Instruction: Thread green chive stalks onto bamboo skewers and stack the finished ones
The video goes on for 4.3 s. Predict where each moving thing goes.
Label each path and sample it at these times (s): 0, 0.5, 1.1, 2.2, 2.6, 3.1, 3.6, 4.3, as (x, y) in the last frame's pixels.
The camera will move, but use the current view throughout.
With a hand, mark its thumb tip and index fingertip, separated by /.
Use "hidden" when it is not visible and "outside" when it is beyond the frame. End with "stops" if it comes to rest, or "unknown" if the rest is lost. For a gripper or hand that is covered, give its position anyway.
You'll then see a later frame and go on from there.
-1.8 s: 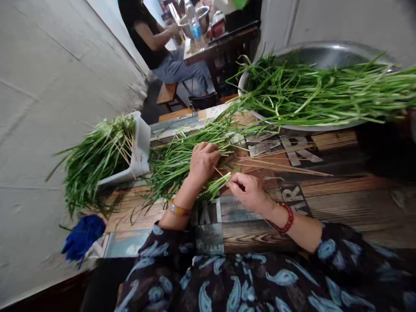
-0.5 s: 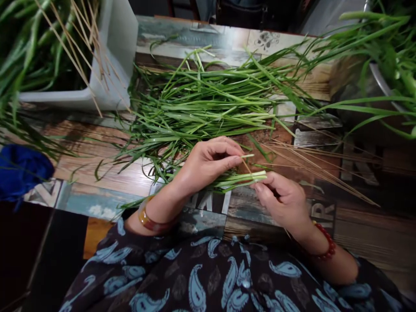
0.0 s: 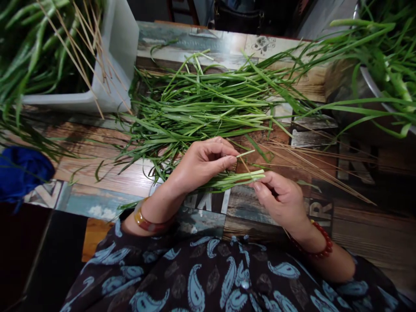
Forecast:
bamboo skewer threaded with chives: (235, 180) (234, 180) (234, 180) (234, 180) (233, 180) (232, 180) (234, 181) (224, 180)
green chive stalk: (211, 162) (211, 162) (210, 162) (210, 162) (209, 163) (210, 170) (214, 177) hidden
left hand: (242, 160)/(240, 161) (241, 157)/(241, 159) (241, 158)/(240, 160) (241, 159)/(239, 161) (240, 160)/(236, 166) (243, 165)/(239, 173) (249, 172)/(248, 182) (197, 123)/(203, 116)

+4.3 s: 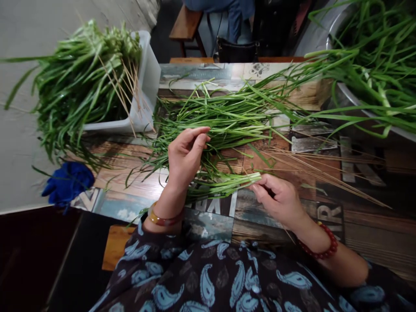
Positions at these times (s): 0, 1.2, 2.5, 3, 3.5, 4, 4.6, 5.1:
bamboo skewer threaded with chives: (231, 183) (234, 192) (231, 182) (238, 183) (241, 181) stops
green chive stalk: hidden hidden (206, 150) (219, 171) stops
left hand: (207, 136)/(211, 130) (226, 202)/(233, 189) (238, 144)/(238, 144) (250, 160)/(250, 161) (246, 159)/(243, 164) (245, 160)/(246, 163) stops
right hand: (253, 186)/(254, 193) (257, 197)/(259, 206) (259, 182)/(257, 191) stops

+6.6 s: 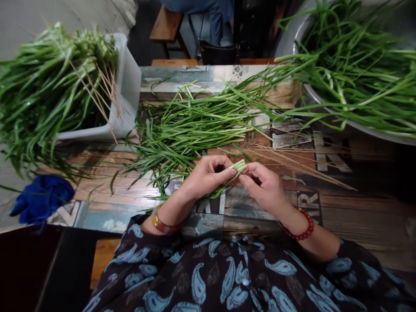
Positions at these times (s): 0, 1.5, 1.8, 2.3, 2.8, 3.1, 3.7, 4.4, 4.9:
bamboo skewer threaded with chives: (229, 175) (226, 178) (221, 187) (220, 185) (223, 182) (222, 181) (223, 184) (227, 184) (227, 184)
green chive stalk: hidden hidden hidden hidden hidden (201, 145) (199, 175) (205, 175) (206, 176)
left hand: (243, 172)/(232, 180) (244, 178)/(233, 181) (239, 179)/(231, 182) (224, 144)/(229, 141) (228, 137)/(227, 135) (230, 135)/(229, 138) (233, 158)/(231, 158) (232, 162)/(232, 163) (233, 163)/(230, 165)
right hand: (240, 176)/(239, 175) (240, 176)/(240, 184) (239, 178)/(239, 188) (241, 182)/(242, 193) (241, 180)/(242, 191) (241, 179)/(241, 190) (243, 181)/(242, 190) (242, 178)/(240, 177) (243, 178)/(239, 176)

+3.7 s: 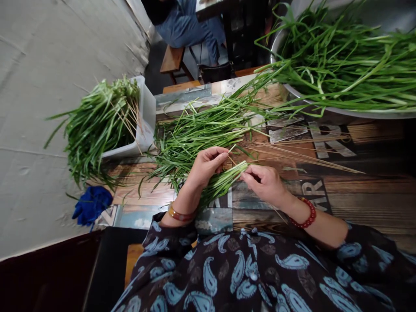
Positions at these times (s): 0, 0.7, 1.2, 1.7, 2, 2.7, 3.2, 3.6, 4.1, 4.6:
left hand: (231, 154)/(231, 156) (231, 158)/(232, 160) (232, 159)/(231, 161) (232, 158)/(231, 162) (232, 159)/(231, 163) (233, 162)/(231, 167) (233, 163)/(234, 166) (230, 158)/(232, 162) (224, 156)/(228, 156) (224, 134)/(224, 134)
right hand: (243, 174)/(244, 182) (243, 172)/(241, 171) (244, 172)/(241, 170) (244, 172)/(241, 171) (243, 171)/(240, 171) (242, 172)/(239, 170) (242, 174)/(239, 159) (243, 173)/(246, 181) stops

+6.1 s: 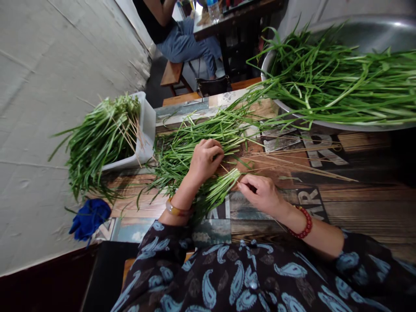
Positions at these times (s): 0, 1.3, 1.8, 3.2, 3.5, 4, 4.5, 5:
green chive stalk: (202, 162) (203, 181) (203, 181) (207, 184) (208, 185) (211, 187) hidden hidden
left hand: (224, 153)/(223, 157) (222, 167)/(223, 168) (221, 167)/(223, 167) (226, 169)/(230, 167) (231, 172)/(232, 177) (234, 173)/(231, 183) (221, 152)/(225, 150) (217, 152)/(218, 154)

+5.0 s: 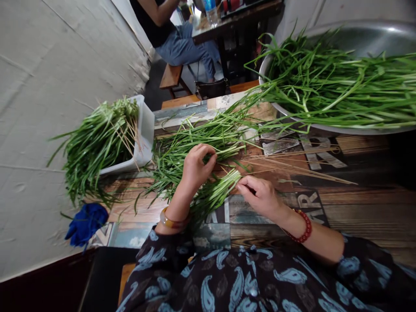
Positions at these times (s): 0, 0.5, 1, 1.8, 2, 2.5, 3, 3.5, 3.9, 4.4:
green chive stalk: (200, 162) (203, 172) (208, 179) (206, 184) (206, 183) (206, 183) (206, 183) (206, 184) (207, 184) (209, 188)
left hand: (216, 155)/(217, 157) (217, 164)/(219, 163) (221, 170)/(226, 167) (224, 168)/(225, 172) (224, 168)/(224, 172) (224, 168)/(225, 171) (224, 168)/(224, 171) (224, 169)/(225, 173) (226, 171)/(227, 175) (229, 175)/(233, 176)

